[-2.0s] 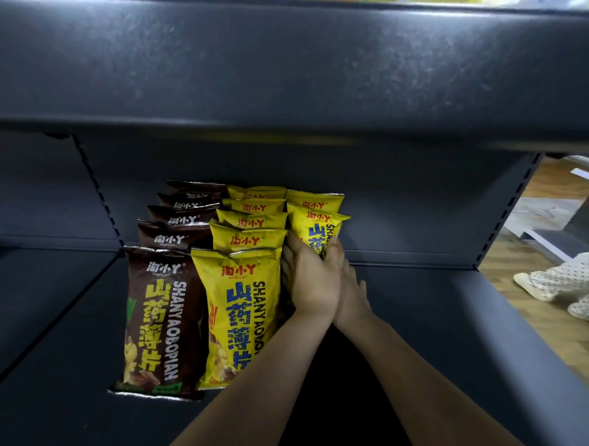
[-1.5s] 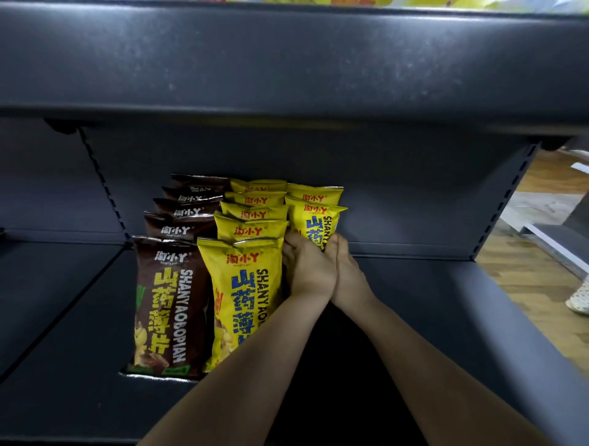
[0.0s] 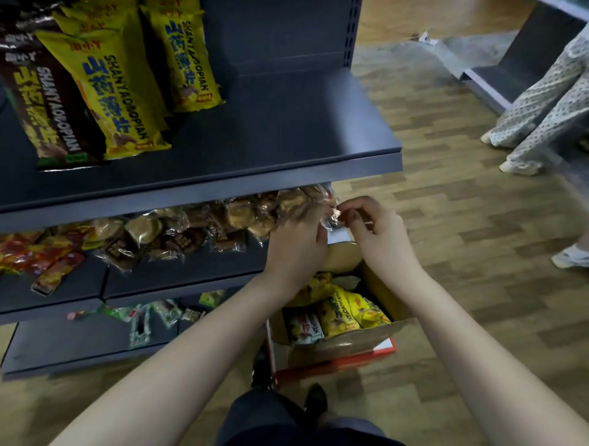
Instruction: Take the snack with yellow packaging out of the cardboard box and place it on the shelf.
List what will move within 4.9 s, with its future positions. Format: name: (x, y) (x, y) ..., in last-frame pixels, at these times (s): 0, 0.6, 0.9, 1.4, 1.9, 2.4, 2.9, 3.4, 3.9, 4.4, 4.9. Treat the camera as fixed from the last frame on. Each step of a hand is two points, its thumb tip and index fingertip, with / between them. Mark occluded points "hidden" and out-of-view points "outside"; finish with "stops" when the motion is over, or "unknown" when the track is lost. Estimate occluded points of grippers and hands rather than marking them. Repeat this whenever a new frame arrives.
yellow yam chip bag: (311, 291) (311, 291) (308, 283) (303, 292) (310, 301) (314, 306) (311, 306) (306, 310) (303, 314) (306, 301) (312, 283)
yellow yam chip bag: (337, 313) (337, 313) (337, 313) (337, 313) (337, 313) (337, 313) (344, 300) (348, 309) (343, 310) (347, 309) (341, 287)
left hand: (316, 223)/(329, 211) (314, 296)/(315, 294) (311, 302)/(307, 291) (309, 291)/(292, 301) (323, 306)/(303, 309) (307, 314)/(290, 302) (316, 308)/(314, 298) (314, 310)/(300, 292) (315, 327)/(304, 305) (307, 302)/(305, 278) (318, 280)/(311, 255)
right hand: (351, 212)/(337, 209) (339, 294)/(341, 296) (324, 281)/(332, 276) (309, 293)/(316, 294) (324, 309)/(321, 310) (313, 304)/(328, 308) (323, 305)/(323, 302) (321, 312)/(316, 292) (323, 305)/(319, 290) (325, 296)/(325, 280) (328, 277)/(331, 261)

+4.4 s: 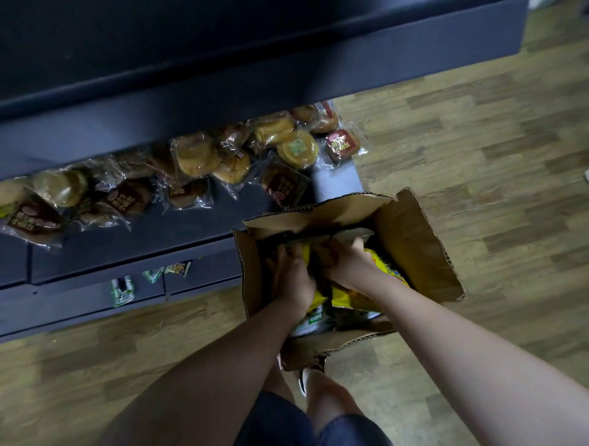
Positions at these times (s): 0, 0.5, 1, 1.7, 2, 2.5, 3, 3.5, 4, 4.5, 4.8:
yellow yam chip bag: (300, 274) (307, 267) (274, 299) hidden hidden outside outside outside hidden hidden hidden
yellow yam chip bag: (355, 279) (358, 290) (362, 348) hidden hidden hidden hidden hidden outside outside outside
left hand: (302, 273)/(297, 240) (315, 260)/(303, 221) (285, 288)/(261, 232) unknown
right hand: (326, 264)/(325, 240) (331, 261)/(335, 228) (329, 280)/(343, 212) unknown

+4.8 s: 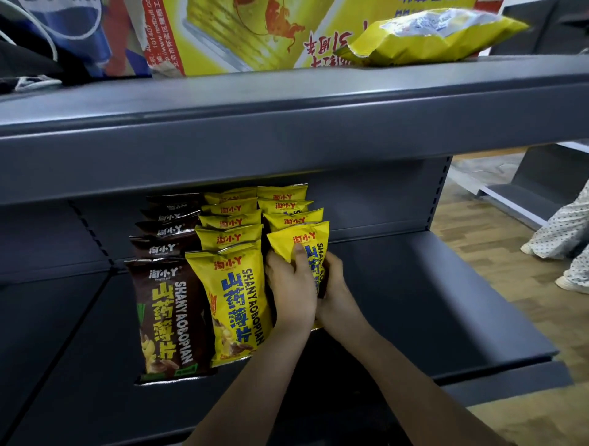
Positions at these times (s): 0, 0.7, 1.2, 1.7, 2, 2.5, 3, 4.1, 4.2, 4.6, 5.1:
left hand: (296, 244)/(283, 245) (314, 274)/(273, 251) (318, 307)/(286, 263) (344, 322)/(345, 293) (403, 372)/(407, 340) outside outside outside outside outside outside
right hand: (288, 294)/(313, 249) (279, 288)/(293, 257) (289, 285)/(299, 260) (346, 308)/(336, 298) (443, 358)/(423, 348) outside outside outside outside outside outside

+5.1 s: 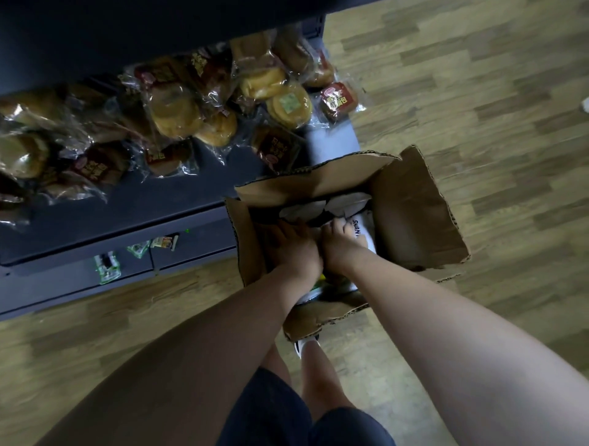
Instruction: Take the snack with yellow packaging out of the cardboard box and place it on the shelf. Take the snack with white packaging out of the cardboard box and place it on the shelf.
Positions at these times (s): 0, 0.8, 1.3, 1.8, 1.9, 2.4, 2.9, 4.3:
yellow yam chip bag: (296, 257) (308, 258) (306, 248) (308, 233) (298, 240) (231, 267) hidden hidden
white yam chip bag: (353, 246) (363, 238) (352, 238) (375, 221) (384, 228) (519, 333) hidden hidden
left hand: (312, 243)/(297, 218) (327, 260)/(311, 222) (317, 246)/(309, 214) (329, 243)/(318, 190) (323, 248)/(305, 192) (266, 295)/(262, 226) unknown
right hand: (326, 254)/(331, 221) (335, 244)/(336, 225) (334, 225)/(345, 214) (371, 207)/(380, 184) (381, 210)/(397, 174) (513, 272)/outside unknown

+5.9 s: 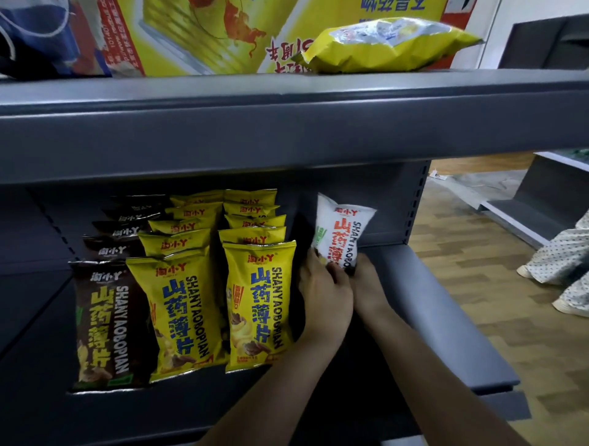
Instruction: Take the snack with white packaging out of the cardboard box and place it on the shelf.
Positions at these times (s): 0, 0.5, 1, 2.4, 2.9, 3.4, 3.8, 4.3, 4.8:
white yam chip bag: (341, 235) (309, 225) (304, 225) (306, 230) stops
yellow yam chip bag: (179, 313) (179, 313) (179, 313) (179, 313) (181, 311) (192, 304) (188, 308) (186, 314) (186, 314)
left hand: (336, 264)/(313, 245) (308, 247)/(293, 239) (315, 254)/(305, 243) (252, 320)/(232, 280) (210, 315)/(150, 283) (215, 315)/(164, 269) (201, 323)/(172, 285) outside/(290, 413) outside
right hand: (327, 266)/(329, 262) (307, 249)/(310, 246) (312, 252)/(316, 249) (250, 324)/(249, 297) (241, 325)/(257, 286) (240, 318)/(270, 276) (256, 321)/(268, 298) (357, 410)/(353, 378) outside

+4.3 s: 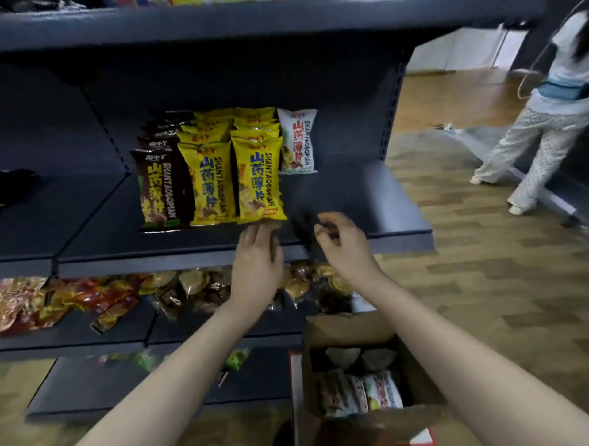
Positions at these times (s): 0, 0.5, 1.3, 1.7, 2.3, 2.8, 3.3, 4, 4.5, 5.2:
white yam chip bag: (333, 394) (333, 394) (333, 394) (336, 399) (339, 406) (340, 399) (353, 366) (345, 302) (331, 218) (313, 156)
white yam chip bag: (381, 391) (381, 391) (383, 391) (387, 399) (386, 405) (389, 400) (385, 369) (405, 308) (393, 219) (352, 150)
left hand: (274, 241)/(276, 227) (352, 330)/(356, 317) (343, 382)/(341, 377) (343, 397)/(335, 378) (348, 388)/(337, 366) (346, 381)/(341, 361) (359, 357)/(355, 330) (347, 307)/(354, 276) (338, 212)/(331, 181) (319, 154)/(312, 125)
right hand: (316, 226)/(317, 216) (376, 331)/(373, 318) (379, 392)/(386, 393) (374, 394)/(376, 379) (367, 394)/(377, 376) (375, 387)/(377, 371) (374, 360)/(369, 342) (395, 302)/(403, 271) (378, 216)/(389, 184) (349, 152)/(355, 127)

